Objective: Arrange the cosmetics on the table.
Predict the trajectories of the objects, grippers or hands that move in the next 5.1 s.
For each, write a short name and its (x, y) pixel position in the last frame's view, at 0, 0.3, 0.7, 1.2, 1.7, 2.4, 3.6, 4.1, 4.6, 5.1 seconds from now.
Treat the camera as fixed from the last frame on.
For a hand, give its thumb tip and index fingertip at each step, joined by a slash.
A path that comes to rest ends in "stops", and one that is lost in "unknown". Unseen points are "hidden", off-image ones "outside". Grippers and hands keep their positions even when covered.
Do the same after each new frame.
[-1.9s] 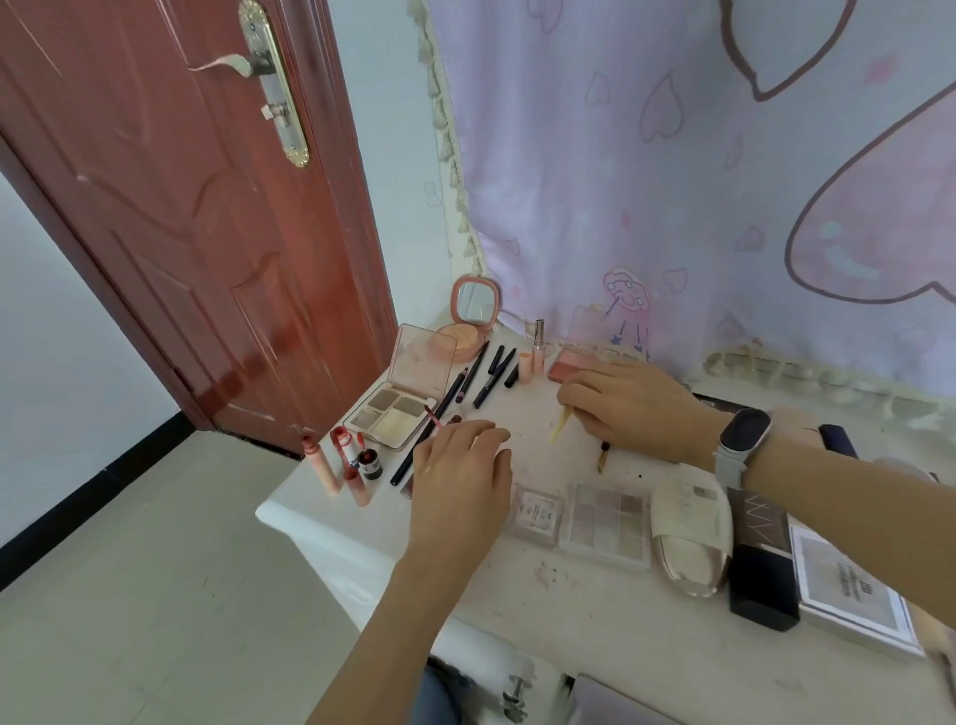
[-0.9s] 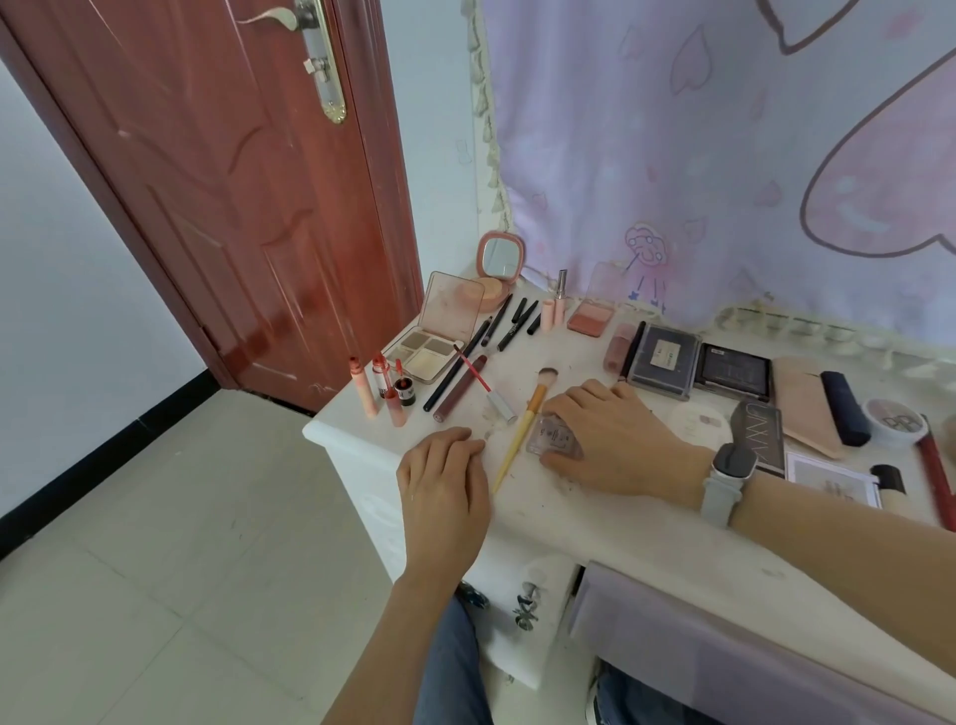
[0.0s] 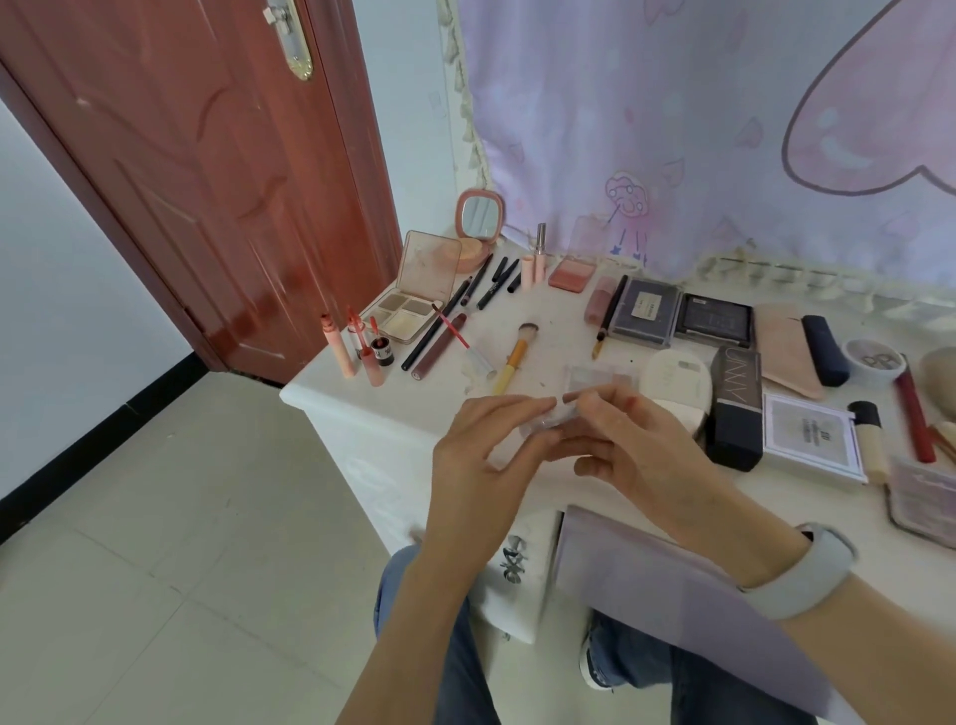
small clear single eyeshadow case: (551, 417) (549, 436) (559, 431) (538, 414) (549, 411) (532, 290) (528, 300) stops
pink lip gloss bottle: (597, 306) (597, 306) (597, 306) (597, 306) (597, 306) hidden hidden (593, 303) (593, 273) (557, 366)
pink lip gloss cap with applicator: (606, 287) (606, 287) (606, 287) (606, 287) (606, 287) hidden hidden hidden (565, 305) (530, 397)
left hand: (553, 428)/(555, 393) (552, 434)/(552, 420) (529, 416)/(559, 404) (579, 426)/(536, 384) (534, 398)/(533, 371) (483, 290)/(485, 282) (450, 399)/(464, 392) (451, 402)/(465, 396) (451, 404)/(463, 387) (543, 416)/(528, 381)
right hand: (583, 397)/(559, 401) (576, 431)/(567, 421) (579, 433)/(566, 415) (563, 431)/(547, 416) (585, 385)/(558, 379) (562, 290)/(560, 262) (586, 296)/(565, 284) (585, 321)/(581, 289) (589, 251)/(560, 292) (561, 332)/(537, 384)

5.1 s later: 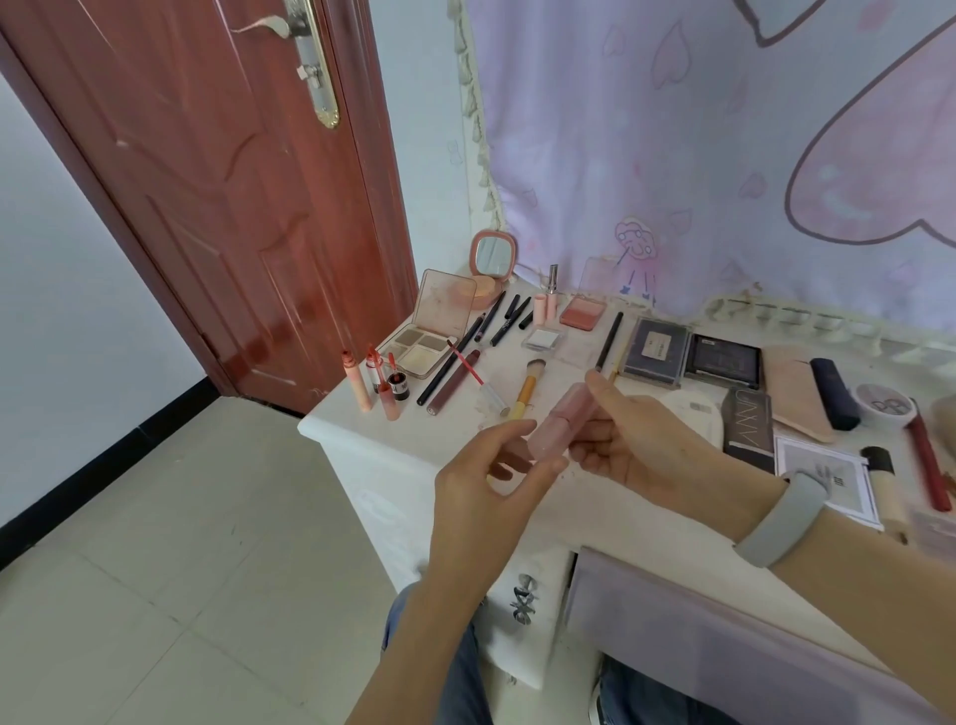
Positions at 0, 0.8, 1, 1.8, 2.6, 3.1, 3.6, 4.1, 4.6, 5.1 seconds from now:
pink lip gloss bottle: (572, 408) (537, 460) (538, 461) (544, 454) (528, 470) (512, 465) (538, 400) (456, 406) (432, 414) (434, 410)
pink lip gloss cap with applicator: (547, 439) (496, 454) (491, 462) (502, 460) (483, 479) (465, 474) (388, 462) (389, 425) (403, 424) (412, 418)
left hand: (559, 457)/(545, 423) (477, 444)/(484, 447) (455, 443)/(484, 468) (493, 447)/(513, 445) (515, 494)/(504, 459) (494, 483)/(484, 442) (390, 451)/(406, 459) (398, 424)/(392, 414) (402, 423)/(396, 399) (407, 426)/(398, 405)
right hand: (575, 374)/(552, 424) (546, 457)/(536, 464) (535, 463)/(538, 456) (553, 434)/(549, 454) (530, 446)/(510, 463) (511, 455)/(484, 436) (543, 401)/(521, 404) (450, 397)/(464, 415) (427, 412)/(438, 415) (433, 412)/(438, 394)

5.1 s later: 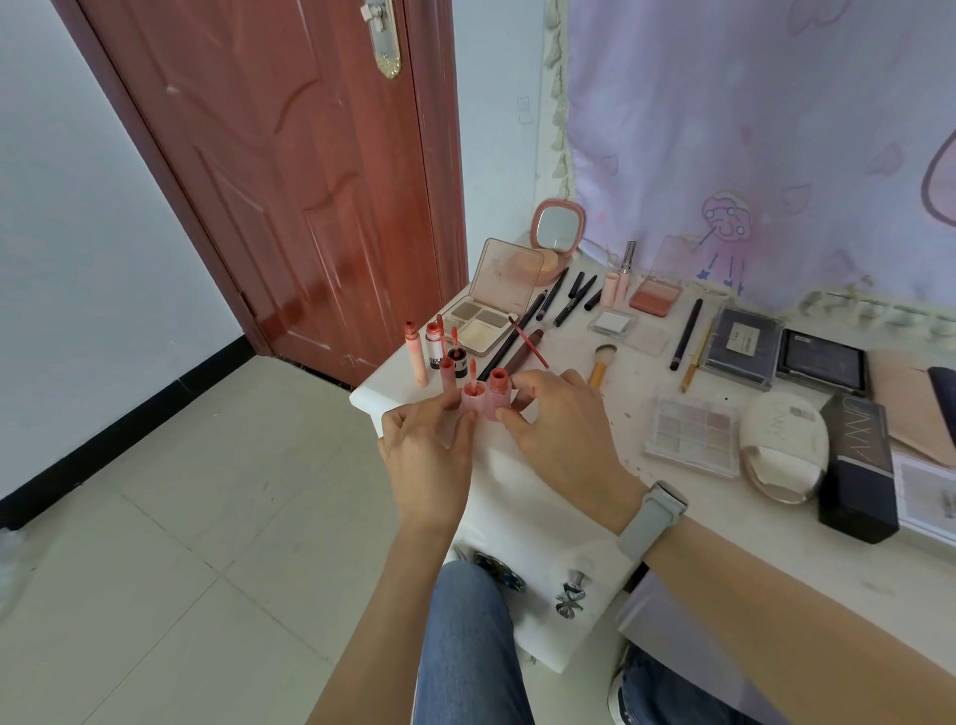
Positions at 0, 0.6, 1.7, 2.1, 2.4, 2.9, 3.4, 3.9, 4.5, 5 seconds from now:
clear nine-shade eyeshadow palette: (692, 437) hidden (682, 508) (667, 516) (696, 535) (692, 514) (664, 500) (670, 502) (645, 480) (657, 483)
left hand: (467, 407)/(458, 384) (530, 463)/(530, 440) (637, 481)/(676, 490) (656, 482)/(681, 466) (662, 471)/(682, 476) (659, 456)/(675, 469) (632, 451)/(668, 443) (654, 449)/(694, 446) (635, 459)/(625, 447) (702, 520)/(621, 421)
right hand: (496, 395)/(502, 375) (618, 449)/(620, 386) (665, 580)/(689, 461) (679, 576)/(663, 502) (719, 561)/(682, 515) (735, 543)/(694, 492) (726, 542)/(685, 496) (713, 549)/(677, 502) (742, 387)/(707, 372) (718, 352)/(704, 354)

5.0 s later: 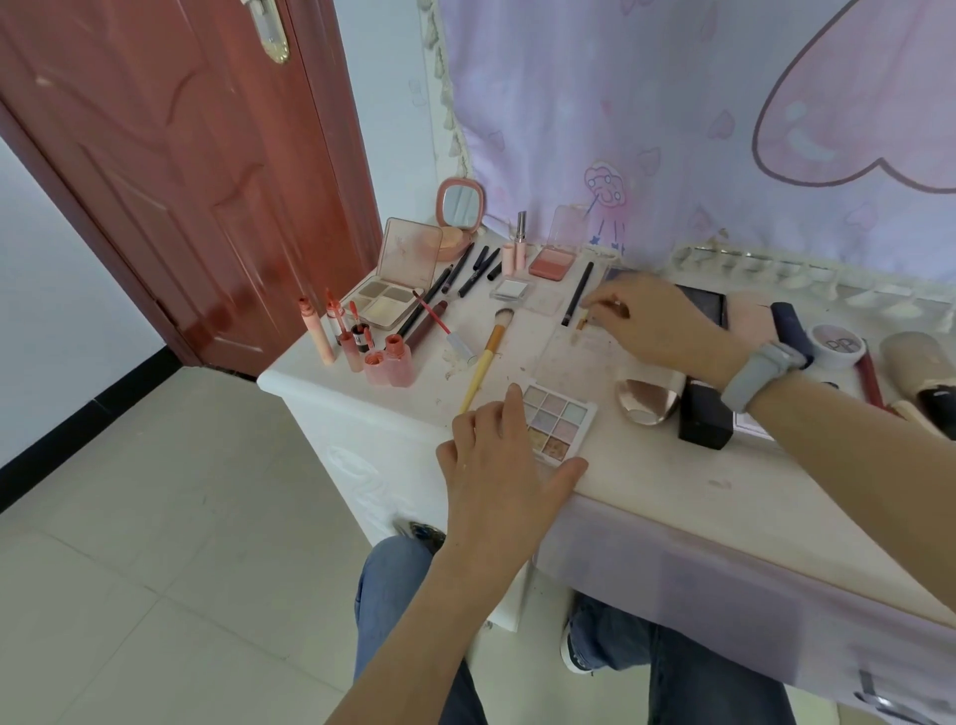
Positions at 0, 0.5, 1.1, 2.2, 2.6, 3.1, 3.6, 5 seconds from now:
thin yellow-handled makeup brush: (583, 321) (578, 333) (516, 316) (491, 361) stops
black eyeliner pencil: (578, 293) (578, 293) (578, 293) (578, 293) (559, 291) (558, 339) (569, 382) (600, 318)
black eyeliner cap: hidden hidden hidden hidden hidden (519, 395) (533, 414) (474, 363)
left hand: (580, 446)/(509, 369) (583, 449)/(507, 372) (581, 452)/(503, 389) (482, 411)/(482, 398) (485, 408)/(485, 397) (538, 390)/(555, 363) (537, 407)/(555, 405) (472, 373)/(470, 371)
right hand: (594, 301)/(586, 306) (572, 321)/(568, 319) (547, 285)/(549, 286) (579, 299)/(561, 301) (572, 292)/(557, 286) (568, 327)/(577, 319) (554, 364)/(550, 368) (654, 299)/(647, 299)

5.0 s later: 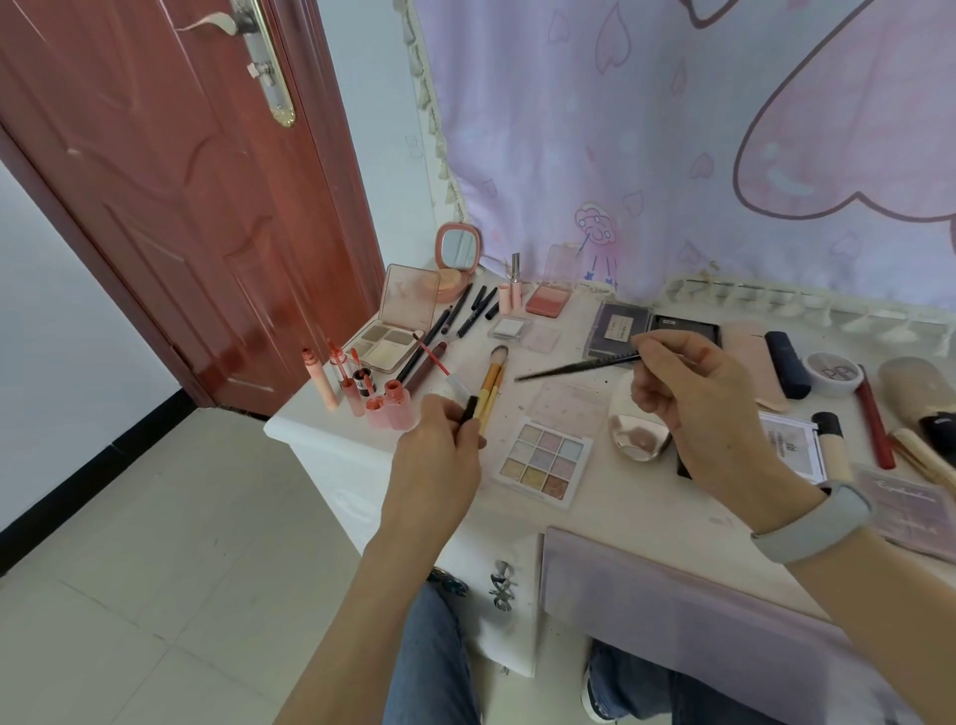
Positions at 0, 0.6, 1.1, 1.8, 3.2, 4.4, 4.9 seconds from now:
black eyeliner pencil: (586, 365) (560, 387) (532, 398) (495, 398) (504, 405) (504, 405) hidden
black eyeliner cap: (469, 410) (501, 408) (501, 408) (501, 408) (501, 408) hidden hidden
gray mirrored powder compact: (617, 330) (617, 330) (617, 330) (617, 330) (605, 317) (550, 413) (589, 407)
left hand: (469, 417)/(467, 416) (480, 407)/(481, 392) (458, 435)/(506, 400) (457, 449)/(478, 424) (461, 463)/(464, 436) (507, 399)/(513, 396) (566, 376)/(533, 331)
right hand: (641, 341)/(633, 342) (555, 412)/(532, 403) (525, 428)/(506, 418) (494, 425)/(482, 421) (588, 346)/(590, 277) (577, 425)/(577, 400) (592, 409)/(561, 393)

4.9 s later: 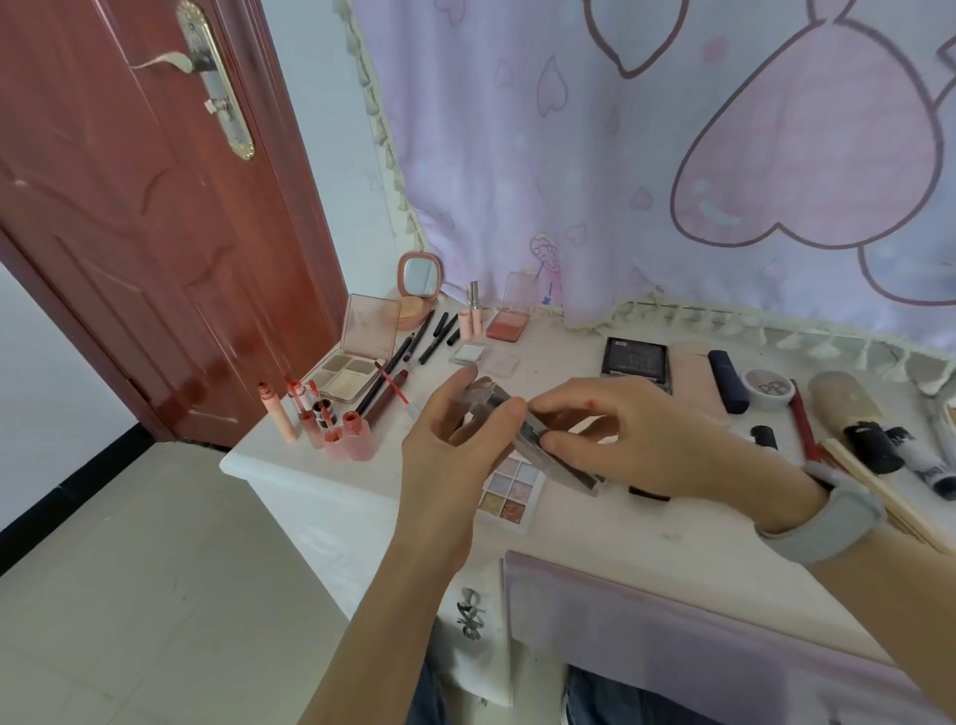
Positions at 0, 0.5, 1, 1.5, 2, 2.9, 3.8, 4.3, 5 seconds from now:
gray mirrored powder compact: (530, 435) (552, 369) (573, 348) (568, 308) (574, 315) (566, 318) stops
black square compact: (636, 360) (636, 360) (636, 360) (636, 360) (636, 360) (636, 360) (679, 293) (591, 340) (533, 377)
left hand: (513, 404)/(482, 361) (541, 306)/(532, 308) (572, 282)/(574, 298) (555, 270)/(573, 285) (538, 319)/(540, 329) (552, 341)/(545, 310) (579, 331)/(591, 340) (542, 323)/(547, 313) (533, 341)/(543, 329)
right hand: (537, 436)/(507, 422) (546, 351)/(529, 352) (567, 329)/(555, 337) (601, 292)/(603, 297) (597, 304)/(603, 303) (629, 302)/(625, 312) (649, 324)/(671, 257) (594, 341)/(589, 337) (533, 370)/(517, 374)

